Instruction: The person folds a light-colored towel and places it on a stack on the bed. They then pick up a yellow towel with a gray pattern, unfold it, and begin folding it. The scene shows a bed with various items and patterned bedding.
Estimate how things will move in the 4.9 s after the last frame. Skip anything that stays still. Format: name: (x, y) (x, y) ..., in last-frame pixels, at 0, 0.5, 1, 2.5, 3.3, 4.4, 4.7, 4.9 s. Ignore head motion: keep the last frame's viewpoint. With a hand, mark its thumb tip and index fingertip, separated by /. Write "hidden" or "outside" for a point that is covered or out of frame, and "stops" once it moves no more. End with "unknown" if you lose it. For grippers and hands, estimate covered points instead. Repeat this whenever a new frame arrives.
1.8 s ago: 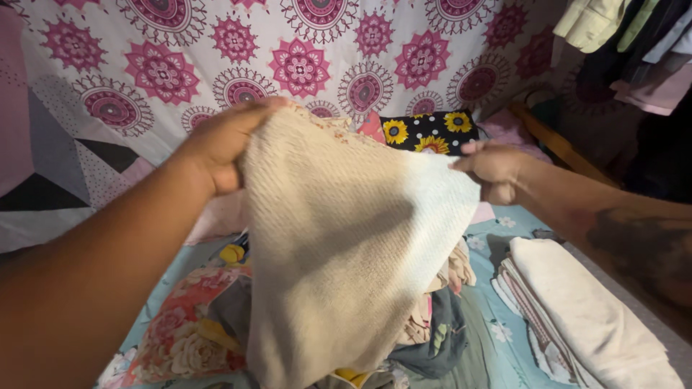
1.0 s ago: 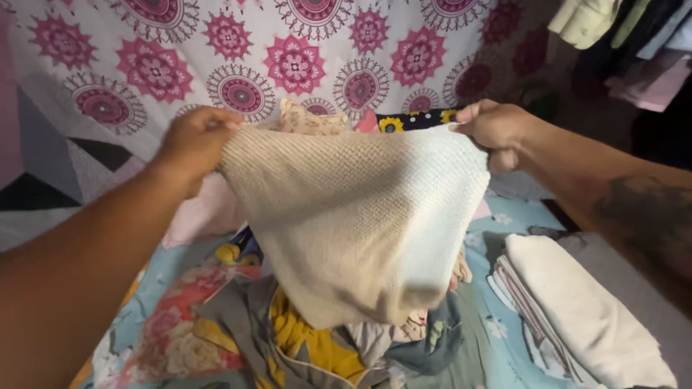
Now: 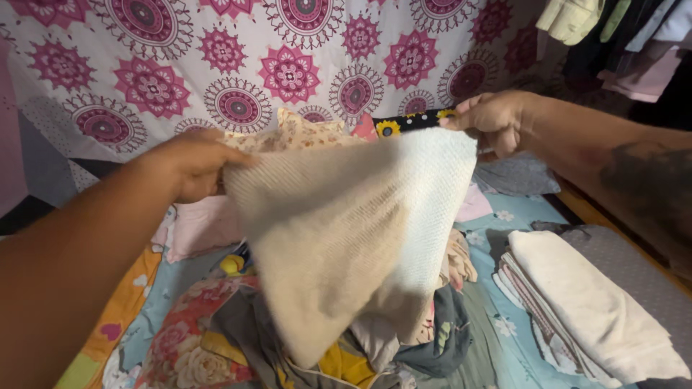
beige textured towel: (351, 232) (344, 220) (350, 221) (344, 243) (383, 249) (342, 217) (351, 223) (353, 230)
left hand: (249, 149)/(234, 130) (240, 158)/(220, 135) (232, 139)/(224, 130) (346, 129)/(356, 123) (304, 249)/(293, 230) (187, 156)/(202, 154) (254, 121)/(236, 110) (345, 163)/(320, 90)
right hand: (440, 123)/(446, 127) (446, 114)/(462, 99) (437, 106)/(432, 125) (352, 149)/(375, 138) (390, 138)/(392, 134) (430, 147)/(444, 148) (412, 137)/(432, 136) (379, 138)/(391, 133)

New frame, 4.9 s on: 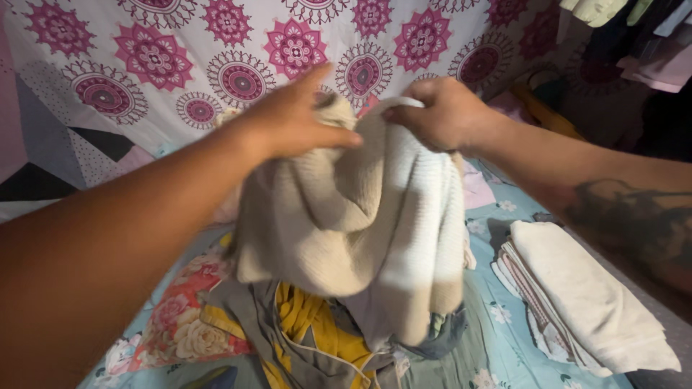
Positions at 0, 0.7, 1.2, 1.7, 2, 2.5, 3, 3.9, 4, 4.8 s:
beige textured towel: (357, 211) (341, 202) (339, 216) (315, 203) (299, 198) (324, 222) (354, 247) (378, 244) (380, 244) (372, 245)
left hand: (353, 142)/(329, 64) (361, 108)/(351, 92) (308, 107)/(293, 96) (220, 115)/(202, 120) (198, 125)/(185, 127) (220, 139)/(209, 154) (282, 136)/(279, 140) (359, 146)/(349, 138) (359, 152)/(351, 142) (363, 169)/(377, 151)
right hand: (388, 117)/(400, 113) (400, 182)/(404, 159) (429, 238)/(440, 222) (448, 215)/(457, 213) (453, 203)/(461, 189) (428, 158)/(422, 165) (401, 132)/(397, 137) (370, 150)/(354, 152) (371, 155)/(356, 159) (375, 168)/(366, 160)

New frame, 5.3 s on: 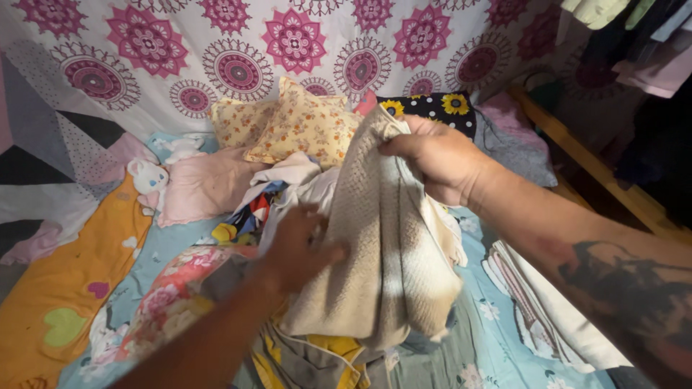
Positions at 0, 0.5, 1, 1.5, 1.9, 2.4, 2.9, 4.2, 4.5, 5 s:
beige textured towel: (376, 238) (388, 209) (345, 206) (336, 200) (343, 194) (346, 199) (344, 193) (350, 214) (356, 219) (373, 221)
left hand: (344, 256)/(324, 223) (293, 289)/(286, 258) (218, 180)/(217, 161) (204, 169)/(199, 143) (211, 168)/(211, 138) (207, 170)/(212, 153) (210, 170)/(204, 145) (205, 149)/(227, 152) (235, 145)/(247, 147) (321, 126)/(307, 127)
right hand: (384, 148)/(378, 136) (445, 109)/(438, 99) (467, 148)/(467, 139) (451, 148)/(459, 145) (465, 143)/(466, 120) (463, 146)/(473, 129) (470, 144)/(473, 121) (476, 124)/(463, 129) (456, 128)/(446, 131) (397, 125)/(400, 125)

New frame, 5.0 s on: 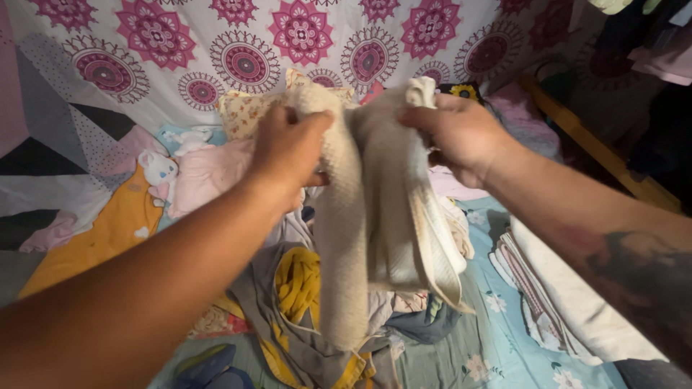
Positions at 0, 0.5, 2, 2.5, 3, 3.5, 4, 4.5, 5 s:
beige textured towel: (378, 211) (379, 223) (415, 196) (463, 220) (526, 241) (603, 247) outside outside outside
left hand: (328, 115)/(314, 116) (377, 123)/(357, 125) (397, 132)/(393, 107) (472, 139)/(462, 111) (544, 114)/(553, 110) (609, 147)/(593, 134) (674, 254)/(614, 214) outside outside
right hand: (405, 115)/(407, 116) (384, 120)/(386, 134) (483, 103)/(450, 108) (551, 127)/(506, 128) (639, 157)/(556, 145) outside/(643, 148) outside outside outside

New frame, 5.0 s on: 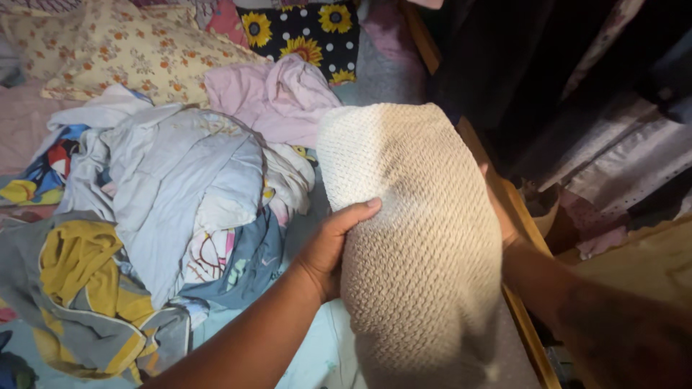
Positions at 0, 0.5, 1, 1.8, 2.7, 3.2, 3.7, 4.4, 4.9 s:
beige textured towel: (416, 243) (393, 212) (392, 192) (385, 184) (379, 180) (383, 186) (381, 192) stops
left hand: (374, 202)/(403, 209) (362, 183)/(356, 164) (374, 172)/(349, 151) (382, 208)/(355, 206) (372, 212)/(351, 203) (364, 208)/(345, 190) (400, 204)/(373, 178) (400, 207)/(373, 182) (399, 213)/(372, 185)
right hand: (478, 163)/(435, 182) (453, 163)/(411, 180) (412, 171)/(424, 154) (388, 204)/(397, 182) (372, 200)/(384, 166) (362, 206)/(374, 172) (367, 222)/(393, 179) (368, 243)/(384, 196) (367, 246)/(384, 202)

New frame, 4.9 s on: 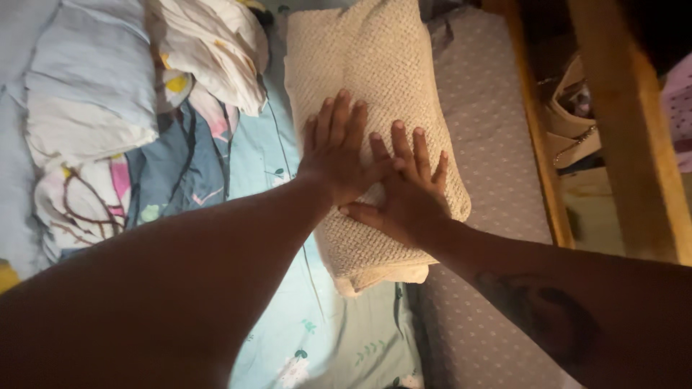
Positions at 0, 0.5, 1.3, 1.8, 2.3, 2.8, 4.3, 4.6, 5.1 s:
beige textured towel: (373, 135) (376, 134) (255, 260) stops
left hand: (400, 163)/(361, 102) (422, 139)/(419, 90) (315, 255)/(290, 149) (37, 362)/outside outside unknown
right hand: (344, 218)/(378, 137) (348, 211)/(388, 135) (294, 286)/(348, 172) (154, 331)/(201, 169) outside outside outside outside outside

